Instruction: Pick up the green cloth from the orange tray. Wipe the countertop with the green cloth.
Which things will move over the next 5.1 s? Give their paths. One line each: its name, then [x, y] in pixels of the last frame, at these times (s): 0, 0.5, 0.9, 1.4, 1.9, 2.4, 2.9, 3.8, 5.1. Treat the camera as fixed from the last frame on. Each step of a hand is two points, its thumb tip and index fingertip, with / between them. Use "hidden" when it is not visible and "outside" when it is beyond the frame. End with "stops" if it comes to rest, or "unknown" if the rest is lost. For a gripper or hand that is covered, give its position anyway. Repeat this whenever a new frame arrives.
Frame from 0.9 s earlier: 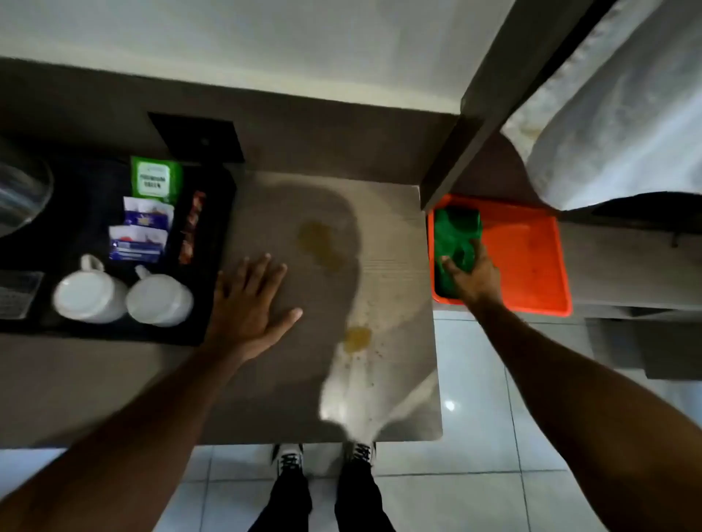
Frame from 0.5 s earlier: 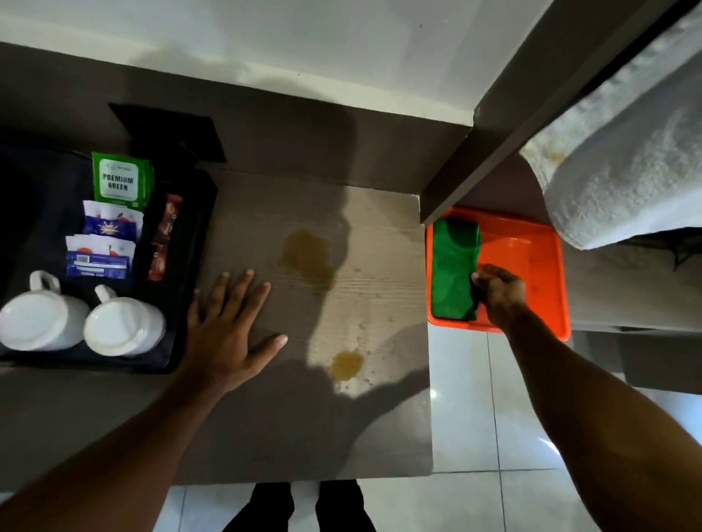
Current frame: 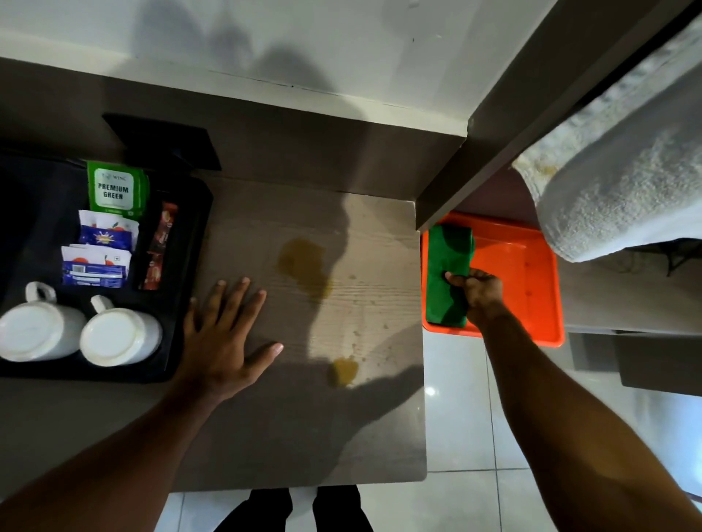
green cloth: [449, 275] [449, 268] [343, 257] [345, 265] [357, 235] [361, 234] [364, 276] [367, 241] [467, 346]
left hand: [276, 347]/[259, 292] [277, 347]/[258, 295] [278, 347]/[258, 296] [275, 346]/[257, 296] [278, 347]/[260, 294] [277, 345]/[243, 290] [250, 335]/[243, 290] [249, 334]/[241, 286] [414, 279]/[378, 212]
right hand: [443, 279]/[454, 275] [443, 269]/[455, 259] [329, 283]/[337, 264] [290, 246]/[313, 223] [322, 238]/[325, 214] [326, 238]/[326, 215] [331, 286]/[325, 259] [332, 248]/[332, 221] [479, 334]/[478, 309]

